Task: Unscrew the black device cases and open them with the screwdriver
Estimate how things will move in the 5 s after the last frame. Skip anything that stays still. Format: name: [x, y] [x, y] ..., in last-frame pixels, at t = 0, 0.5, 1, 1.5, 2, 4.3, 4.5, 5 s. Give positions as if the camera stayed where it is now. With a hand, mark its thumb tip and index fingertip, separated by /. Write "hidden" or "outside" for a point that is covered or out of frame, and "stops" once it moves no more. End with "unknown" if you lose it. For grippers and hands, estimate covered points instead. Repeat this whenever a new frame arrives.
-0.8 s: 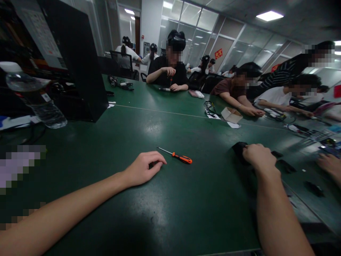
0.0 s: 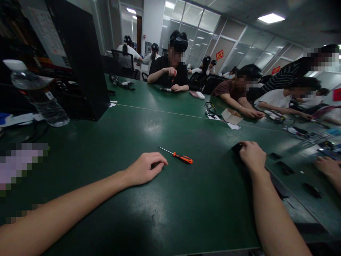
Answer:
black device case with green circuit board: [279, 191] [279, 191] [279, 191] [279, 191] hidden [181, 186] [179, 184] [168, 181]
black case cover plate: hidden hidden hidden hidden hidden [180, 184] [178, 182] [166, 178]
left hand: [164, 164]/[168, 167] [164, 165]/[169, 167] [164, 166]/[168, 169] [164, 166]/[168, 168] [164, 167]/[168, 170] [169, 189]/[176, 173] stops
right hand: [243, 145]/[239, 143] [243, 145]/[240, 144] [242, 145]/[237, 146] [241, 144]/[237, 146] [252, 148]/[254, 146] outside/[211, 228] [190, 184]/[184, 183] [179, 178]/[177, 180]

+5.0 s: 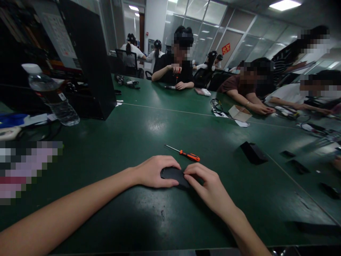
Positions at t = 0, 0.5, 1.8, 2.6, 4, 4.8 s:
orange and black screwdriver: [186, 154] [185, 154] [184, 160] [208, 152] [188, 141] [197, 150]
black device case with green circuit board: [175, 178] [175, 169] [170, 169] [170, 166] [168, 164] [165, 166]
black case cover plate: [175, 175] [176, 166] [171, 166] [171, 163] stops
left hand: [178, 185]/[183, 172] [171, 168]/[182, 166] [174, 177]/[179, 165] [178, 175]/[178, 160] [178, 173]/[180, 165] [178, 174]/[178, 153]
right hand: [188, 175]/[186, 178] [187, 154]/[186, 155] [182, 161]/[183, 161] [211, 147]/[216, 140] [182, 137]/[184, 134] [195, 151]/[183, 148]

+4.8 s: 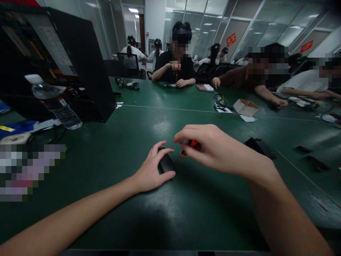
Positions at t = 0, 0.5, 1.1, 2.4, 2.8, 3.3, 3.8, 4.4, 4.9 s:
orange and black screwdriver: [186, 149] [186, 151] [175, 148] [174, 148] [175, 148] [173, 149] [172, 152] [175, 151] [204, 160]
black device case with green circuit board: [166, 165] [166, 167] [167, 167] [167, 167] [166, 167] [166, 167] [166, 167] [163, 168] [163, 172]
black case cover plate: [166, 162] [166, 164] [167, 164] [167, 164] [167, 164] [166, 164] [166, 164] [163, 165] [164, 169]
left hand: [174, 174]/[174, 152] [172, 171]/[173, 151] [172, 166]/[174, 152] [170, 163]/[173, 155] [170, 163]/[172, 152] [171, 163]/[171, 151] [171, 164]/[171, 151] [172, 177]/[171, 155] [173, 182]/[167, 165]
right hand: [185, 151]/[172, 148] [183, 153]/[176, 149] [171, 145]/[170, 146] [173, 144]/[170, 144] [174, 146]/[171, 145] [173, 146]/[165, 144] [174, 154]/[162, 148] [169, 146]/[178, 147] [200, 151]/[212, 161]

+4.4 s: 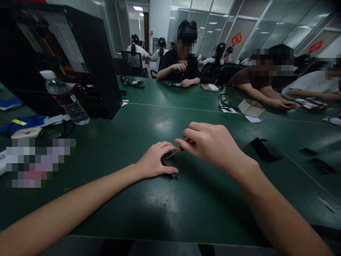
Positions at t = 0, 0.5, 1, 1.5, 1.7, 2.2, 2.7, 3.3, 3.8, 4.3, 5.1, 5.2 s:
orange and black screwdriver: [183, 146] [211, 156] [214, 154] [211, 155] [206, 156] [196, 154] [200, 151] [190, 157] [191, 155] [191, 153] [188, 153] [186, 154]
black device case with green circuit board: [169, 164] [170, 167] [170, 165] [170, 166] [171, 166] [170, 167] [170, 166] [173, 170] [174, 166] [173, 165] [171, 160] [171, 160]
black case cover plate: [169, 161] [170, 165] [171, 163] [171, 163] [171, 164] [171, 164] [171, 164] [173, 168] [174, 163] [174, 162] [172, 157] [172, 157]
left hand: [178, 173]/[178, 152] [179, 177]/[173, 161] [180, 175]/[172, 160] [180, 176]/[172, 160] [180, 177]/[173, 160] [180, 181]/[174, 161] [180, 178]/[174, 161] [179, 187]/[178, 165] [180, 175]/[180, 159] [174, 174]/[178, 153] [170, 164]/[169, 152] [171, 164]/[169, 152]
right hand: [178, 141]/[186, 143] [207, 148]/[219, 158] [207, 147]/[219, 156] [205, 147]/[216, 156] [199, 148]/[207, 156] [190, 146]/[194, 152] [195, 143]/[199, 150] [185, 148]/[190, 154] [187, 144]/[191, 155] [185, 148]/[191, 155] [182, 148]/[188, 159] [182, 148]/[186, 161]

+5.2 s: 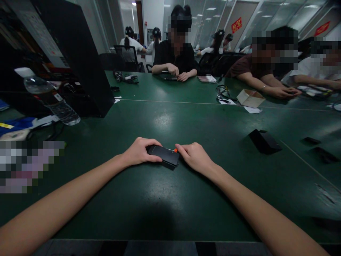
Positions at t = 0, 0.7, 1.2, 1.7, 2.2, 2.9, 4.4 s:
orange and black screwdriver: [178, 151] [182, 143] [164, 150] stops
right hand: [175, 145]/[180, 158] [183, 140]/[185, 142] [168, 166]/[167, 150] [169, 164]/[169, 153] [169, 163]/[170, 153] [170, 162]/[170, 152] [169, 159]/[171, 152]

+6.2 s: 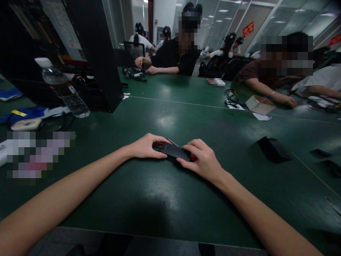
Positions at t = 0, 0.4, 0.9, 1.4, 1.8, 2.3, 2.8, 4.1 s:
black device case with green circuit board: [172, 154] [171, 154] [173, 154] [169, 155] [159, 197] [296, 185] [312, 190] [312, 190]
black case cover plate: [175, 151] [174, 151] [171, 149] [167, 134] [167, 137] [169, 143] [173, 147] [314, 179]
left hand: [166, 158]/[173, 145] [166, 158]/[174, 146] [170, 155]/[177, 146] [163, 128]/[164, 135] [164, 130]/[165, 135] [168, 136]/[167, 142] [169, 142]/[170, 141] [170, 143]/[172, 144]
right hand: [179, 159]/[180, 151] [178, 159]/[181, 150] [179, 158]/[181, 151] [173, 164]/[171, 149] [168, 208]/[157, 191] [297, 191]/[299, 176] [196, 155]/[193, 145] [317, 177]/[317, 173]

